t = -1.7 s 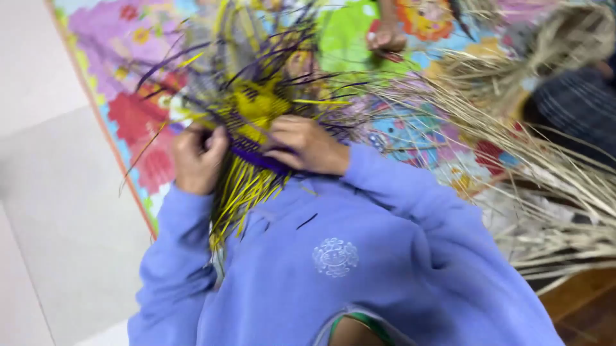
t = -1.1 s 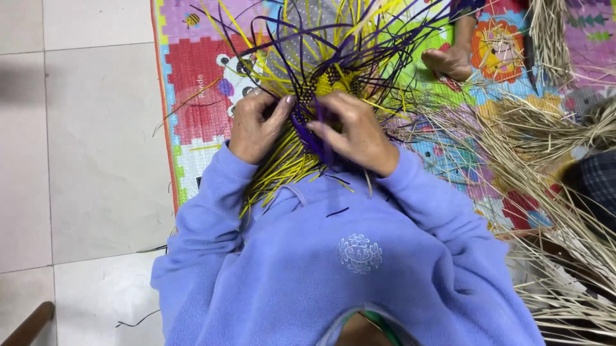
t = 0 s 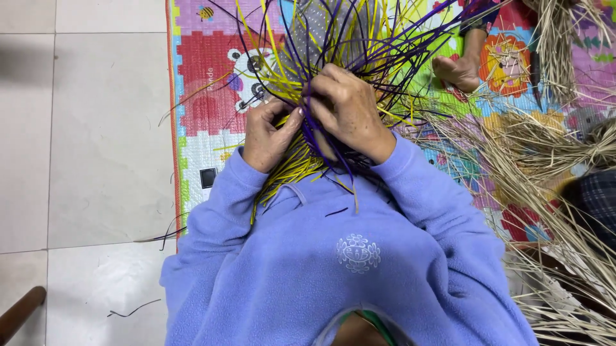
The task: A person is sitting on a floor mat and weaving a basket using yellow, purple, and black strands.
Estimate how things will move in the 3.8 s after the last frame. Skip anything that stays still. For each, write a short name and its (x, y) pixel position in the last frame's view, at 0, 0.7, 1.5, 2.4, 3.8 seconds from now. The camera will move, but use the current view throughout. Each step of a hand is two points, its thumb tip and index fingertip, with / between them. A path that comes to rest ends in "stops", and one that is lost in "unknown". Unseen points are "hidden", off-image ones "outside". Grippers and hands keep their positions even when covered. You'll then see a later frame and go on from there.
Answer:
left hand: (301, 110)/(298, 120) (297, 111)/(295, 116) (301, 113)/(294, 122) (306, 136)/(298, 117) (294, 107)/(290, 116)
right hand: (306, 99)/(310, 94) (308, 110)/(308, 100) (309, 111)/(308, 103) (309, 112)/(306, 108) (308, 110)/(306, 97)

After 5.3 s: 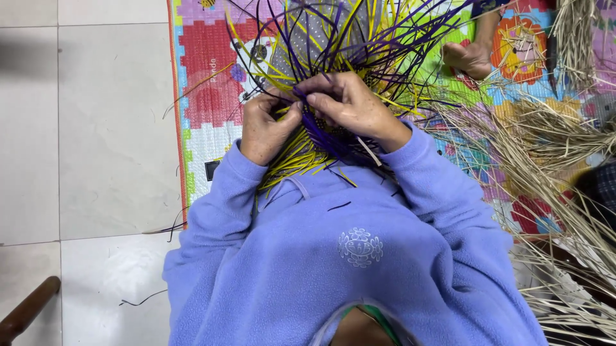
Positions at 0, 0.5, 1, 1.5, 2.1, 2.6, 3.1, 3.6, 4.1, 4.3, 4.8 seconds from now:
yellow and purple woven basket: (335, 100) (334, 99) (330, 100) (329, 102) (330, 103) (328, 102) (328, 102) (336, 99) (340, 95) (348, 95) (340, 95)
left hand: (299, 107)/(300, 105) (299, 108)/(297, 107) (292, 109)/(295, 112) (297, 108)/(298, 107) (291, 110)/(291, 112) (292, 112)/(291, 113) (292, 113)/(294, 115) (299, 115)/(299, 115) (296, 114)/(298, 112) (302, 117)/(297, 118) (291, 118)/(285, 117)
right hand: (312, 100)/(299, 91) (314, 92)/(293, 85) (308, 109)/(302, 105) (317, 114)/(313, 118) (308, 110)/(304, 102) (309, 114)/(302, 100) (306, 114)/(300, 101) (303, 109)/(304, 103) (320, 117)/(313, 116) (309, 104)/(303, 102) (322, 152)/(309, 112)

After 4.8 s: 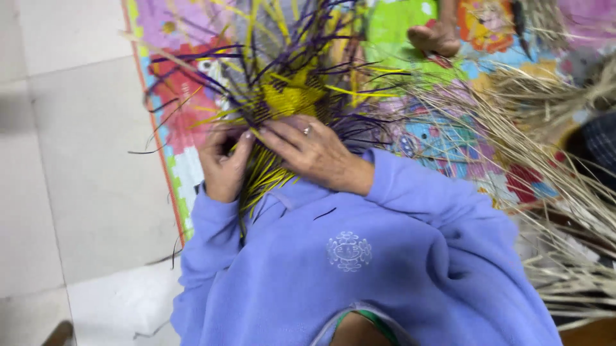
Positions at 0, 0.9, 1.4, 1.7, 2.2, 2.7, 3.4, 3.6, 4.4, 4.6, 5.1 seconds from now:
yellow and purple woven basket: (289, 104) (272, 109) (277, 106) (279, 107) (282, 112) (281, 121) (269, 106) (269, 104) (271, 104) (258, 102) (257, 106)
left hand: (250, 135)/(245, 135) (233, 125)/(238, 139) (237, 123)/(241, 137) (245, 122)/(249, 130) (251, 132)/(252, 141) (255, 137)/(252, 143) (236, 124)/(235, 126) (232, 126)/(230, 130) (219, 126)/(215, 135) (217, 126)/(214, 132) (225, 126)/(223, 127)
right hand: (278, 166)/(258, 129) (263, 161)/(255, 156) (272, 148)/(265, 147) (263, 151)/(270, 140) (265, 143)/(267, 136) (274, 154)/(277, 147) (357, 123)/(356, 121) (370, 116)/(373, 114) (351, 149)/(359, 155) (371, 156)/(378, 150) (358, 171)/(363, 166)

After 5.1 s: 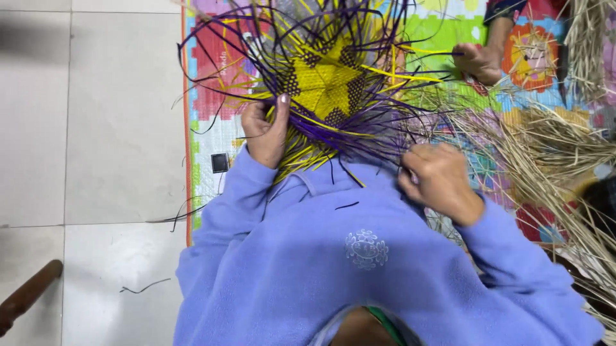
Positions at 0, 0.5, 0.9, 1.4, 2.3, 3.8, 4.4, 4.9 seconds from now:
yellow and purple woven basket: (322, 86) (332, 94) (351, 80) stops
single loose purple strand: hidden hidden hidden (293, 161) (269, 126) (323, 150) (349, 160) (353, 158)
left hand: (284, 101)/(281, 102) (289, 116)/(278, 111) (309, 169)/(304, 155) (238, 145)/(241, 149) (313, 135)/(315, 147) (282, 109)/(285, 106) (275, 117)/(278, 117) (287, 120)/(292, 122)
right hand: (406, 172)/(413, 168) (390, 164)/(380, 140) (313, 158)/(311, 153) (349, 174)/(348, 176) (338, 150)/(339, 150) (373, 200)/(375, 198) (444, 208)/(447, 203) (456, 202)/(454, 205)

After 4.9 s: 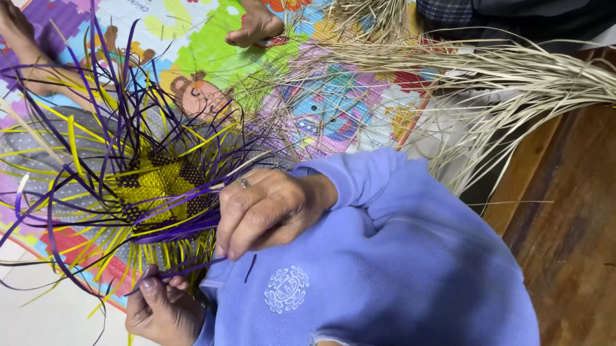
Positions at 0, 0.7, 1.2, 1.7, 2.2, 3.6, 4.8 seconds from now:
single loose purple strand: (188, 269) (190, 265) (196, 266) (201, 268) (200, 269) (206, 272) (207, 273)
left hand: (142, 283)/(153, 273) (160, 276)/(169, 267) (162, 274)/(171, 265) (160, 274)/(168, 266) (155, 276)/(164, 267) stops
right hand: (236, 249)/(234, 256) (225, 234)/(224, 235) (233, 236)/(225, 235) (232, 231)/(223, 233) (235, 227)/(225, 226) (227, 226)/(220, 227) (218, 222)/(215, 227)

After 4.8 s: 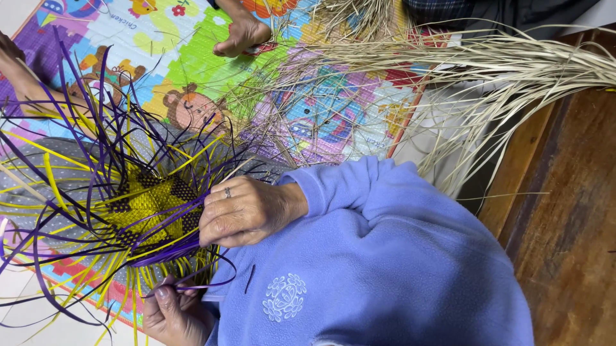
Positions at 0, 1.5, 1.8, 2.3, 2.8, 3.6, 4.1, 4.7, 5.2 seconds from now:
single loose purple strand: (207, 285) (183, 274) (184, 274) (178, 282) stops
left hand: (158, 291)/(167, 285) (142, 301)/(152, 299) (143, 302)/(155, 296) (141, 305)/(160, 302) stops
right hand: (208, 236)/(205, 241) (220, 216)/(215, 218) (221, 215)/(216, 215) (221, 210)/(216, 207) (222, 210)/(216, 208) (223, 205)/(216, 205) (223, 204)/(217, 204) (223, 205)/(217, 203) (223, 200)/(218, 198)

